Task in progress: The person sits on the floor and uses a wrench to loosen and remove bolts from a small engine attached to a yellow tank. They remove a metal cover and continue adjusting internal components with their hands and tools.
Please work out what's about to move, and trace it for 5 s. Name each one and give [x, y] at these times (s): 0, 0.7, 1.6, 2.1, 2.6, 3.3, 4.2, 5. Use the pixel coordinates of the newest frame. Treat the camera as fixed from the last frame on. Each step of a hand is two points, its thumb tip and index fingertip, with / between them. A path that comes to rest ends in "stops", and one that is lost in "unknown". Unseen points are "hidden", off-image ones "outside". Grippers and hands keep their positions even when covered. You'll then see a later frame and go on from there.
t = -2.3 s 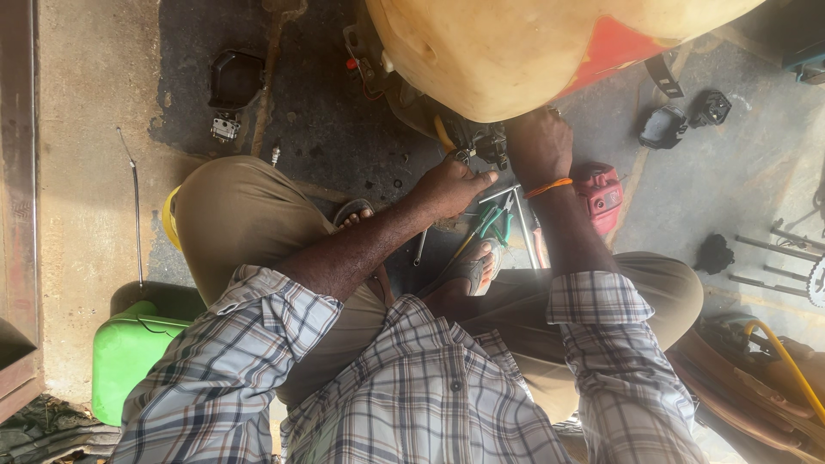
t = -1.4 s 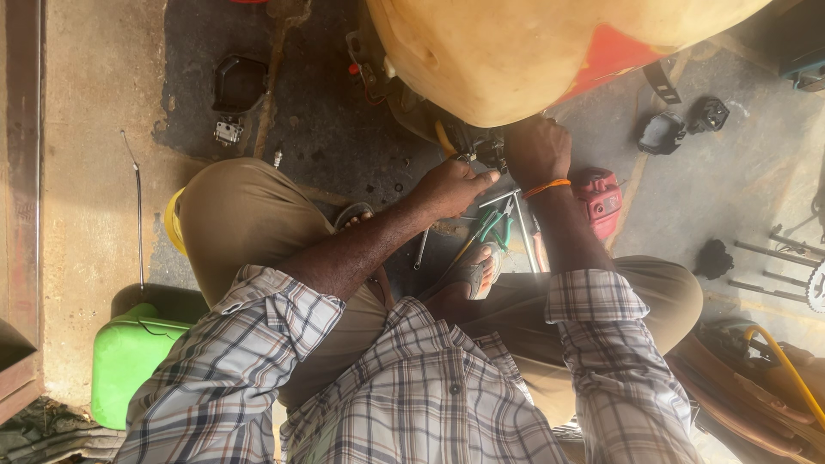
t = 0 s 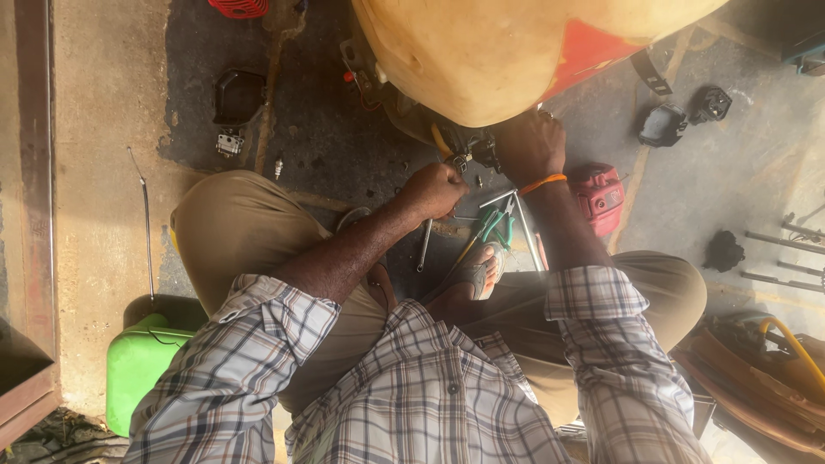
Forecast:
small metal carburetor with yellow fuel hose: [458, 162] [456, 165] [475, 167] [475, 167] [471, 173] [462, 168] [461, 163] [456, 161]
left hand: [465, 190]/[460, 194] [454, 188]/[452, 192] [456, 190]/[458, 194] [456, 184]/[453, 184] [462, 178]/[455, 179] [461, 174]/[452, 176] [462, 175]/[454, 176] [456, 155]/[455, 171]
right hand: [507, 136]/[509, 134] [500, 133]/[505, 128] [503, 134]/[516, 123] [507, 132]/[517, 123] [494, 137]/[509, 139] [490, 137]/[500, 138] [485, 143]/[500, 144] [462, 170]/[462, 160]

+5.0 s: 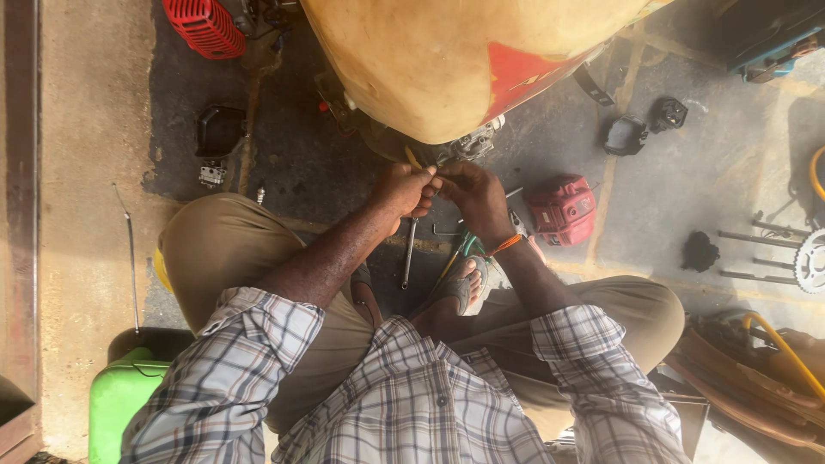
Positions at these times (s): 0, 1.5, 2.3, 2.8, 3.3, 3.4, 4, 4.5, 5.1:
small metal carburetor with yellow fuel hose: [433, 177] [435, 183] [431, 183] [444, 186] [450, 186] [452, 185] [444, 184] stops
right hand: [437, 184]/[437, 175] [502, 133]/[508, 139] [500, 141]/[505, 145] [507, 137]/[509, 136] [511, 133]/[521, 130] [513, 138]/[517, 136] [503, 136]/[508, 133] [503, 141]/[507, 144] [503, 142]/[508, 146]

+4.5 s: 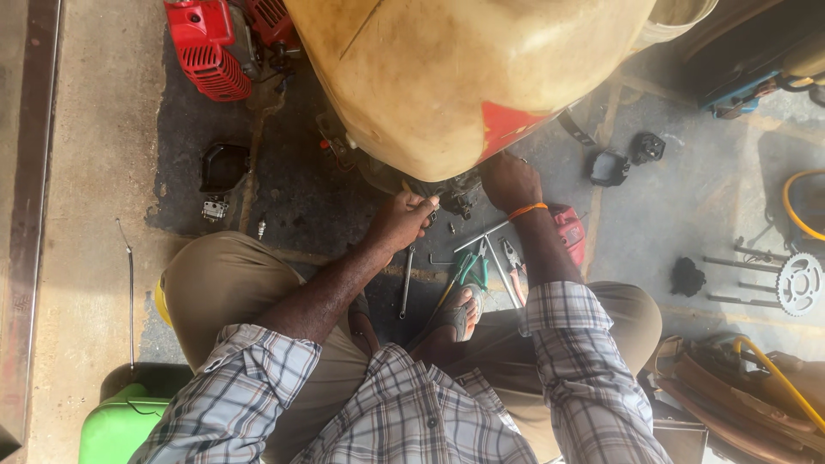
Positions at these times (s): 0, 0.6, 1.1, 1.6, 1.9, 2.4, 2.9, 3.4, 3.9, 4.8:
small L-shaped hex key: [438, 262] [438, 262] [438, 262] [438, 262] [438, 262] [438, 262] [451, 236] [468, 203] [490, 158] hidden
left hand: [437, 198]/[427, 209] [436, 198]/[425, 209] [436, 197]/[426, 207] [438, 198]/[429, 211] [439, 197]/[430, 210] [440, 199]/[432, 213] [454, 203]/[441, 209] [456, 210]/[437, 209] [456, 244]/[444, 231] [464, 243]/[442, 226]
right hand: [488, 169]/[491, 172] [488, 170]/[493, 173] [489, 167]/[491, 166] [490, 170]/[493, 171] [491, 168]/[495, 160] [486, 172]/[486, 171] [441, 257]/[442, 253] [431, 247]/[428, 238] [499, 161]/[497, 157] [494, 158]/[497, 154]

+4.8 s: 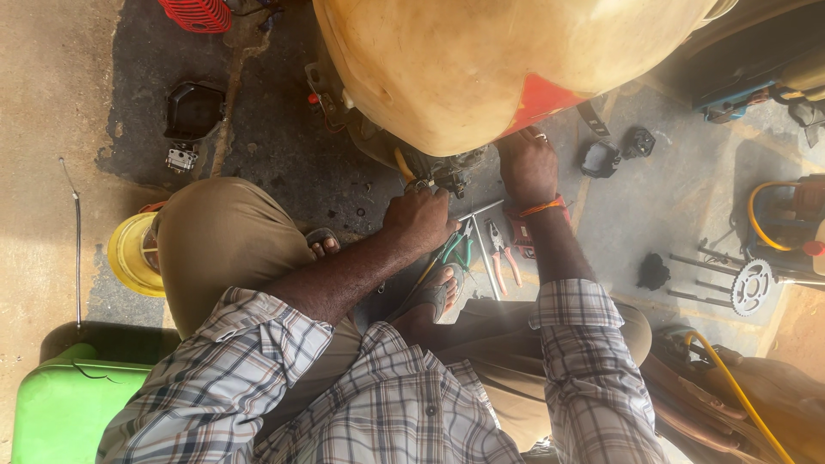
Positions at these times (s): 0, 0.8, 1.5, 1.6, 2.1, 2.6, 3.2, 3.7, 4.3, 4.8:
small metal carburetor with yellow fuel hose: [420, 189] [422, 188] [404, 184] [405, 186] [420, 175] hidden hidden [422, 202] hidden hidden
small L-shaped hex key: hidden hidden hidden hidden [482, 146] [507, 152] hidden hidden hidden hidden
left hand: [457, 227]/[435, 206] [456, 227]/[435, 208] [464, 224]/[439, 198] [461, 220]/[440, 197] [457, 209]/[434, 190] [455, 211]/[429, 191] [457, 210]/[426, 216] [466, 317]/[463, 270] [463, 186]/[440, 151] [491, 180]/[450, 129]
right hand: [498, 141]/[501, 137] [502, 147]/[503, 146] [485, 155]/[498, 146] [483, 153]/[503, 140] [472, 143]/[479, 146] [502, 149]/[499, 147] [502, 148]/[503, 145] [511, 149]/[503, 143] [513, 155]/[497, 141] [503, 151]/[509, 142]

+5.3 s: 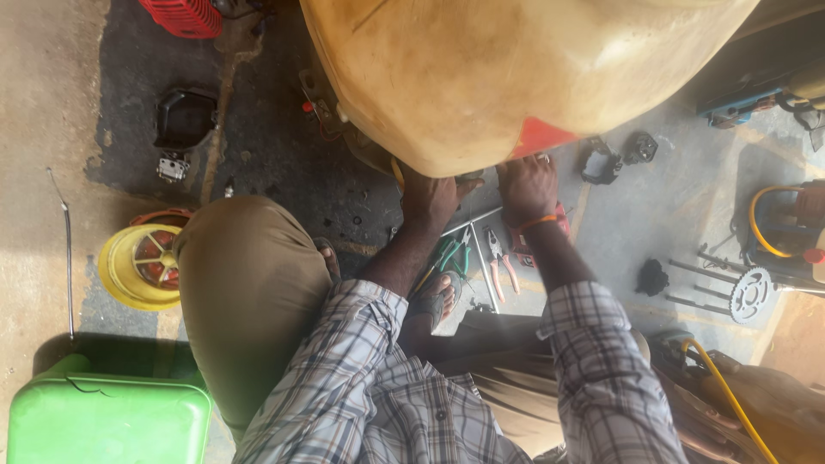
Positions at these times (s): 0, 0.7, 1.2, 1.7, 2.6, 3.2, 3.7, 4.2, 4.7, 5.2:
small L-shaped hex key: hidden hidden [496, 160] [491, 166] hidden hidden [497, 180] hidden hidden hidden
left hand: [482, 187]/[445, 142] [452, 165]/[439, 141] [473, 193]/[442, 143] [466, 192]/[429, 151] [468, 188]/[428, 151] [464, 191]/[433, 148] [459, 201]/[424, 147] [473, 185]/[464, 153] [465, 178]/[468, 155] [458, 170]/[446, 147]
right hand: [499, 166]/[507, 167] [490, 178]/[490, 169] [508, 182]/[501, 171] [499, 182]/[493, 174] [494, 180]/[483, 172] [464, 181]/[466, 173] [490, 182]/[486, 186] [498, 175]/[491, 169] [495, 176]/[485, 169] [494, 182]/[482, 170]

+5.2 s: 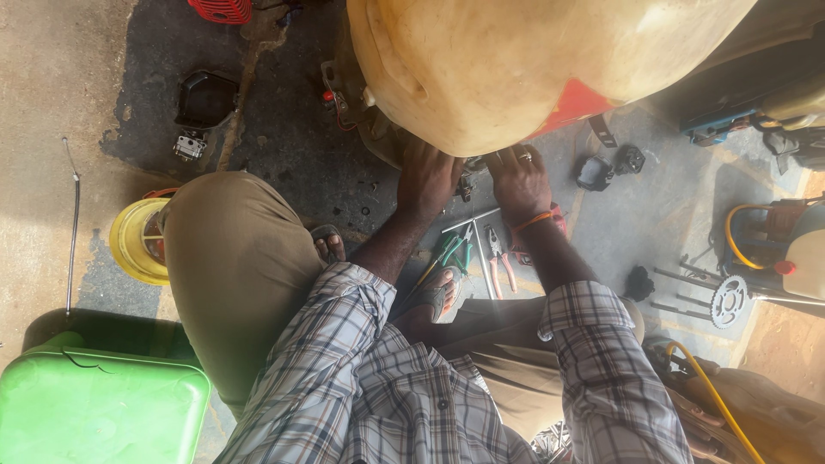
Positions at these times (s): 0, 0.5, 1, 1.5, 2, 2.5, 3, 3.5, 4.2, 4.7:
left hand: [464, 153]/[453, 131] [445, 144]/[429, 123] [438, 148]/[431, 145] [460, 154]/[451, 133] [466, 170]/[438, 132] [463, 170]/[439, 133] [471, 170]/[436, 129] [472, 175]/[435, 121] [475, 167]/[431, 119] [476, 177]/[426, 123]
right hand: [500, 166]/[488, 154] [475, 178]/[486, 162] [460, 161]/[465, 162] [504, 169]/[497, 161] [501, 161]/[489, 152] [503, 166]/[488, 151] [488, 161]/[490, 154] [481, 157]/[490, 160] [475, 160]/[477, 178] [480, 173]/[477, 179]

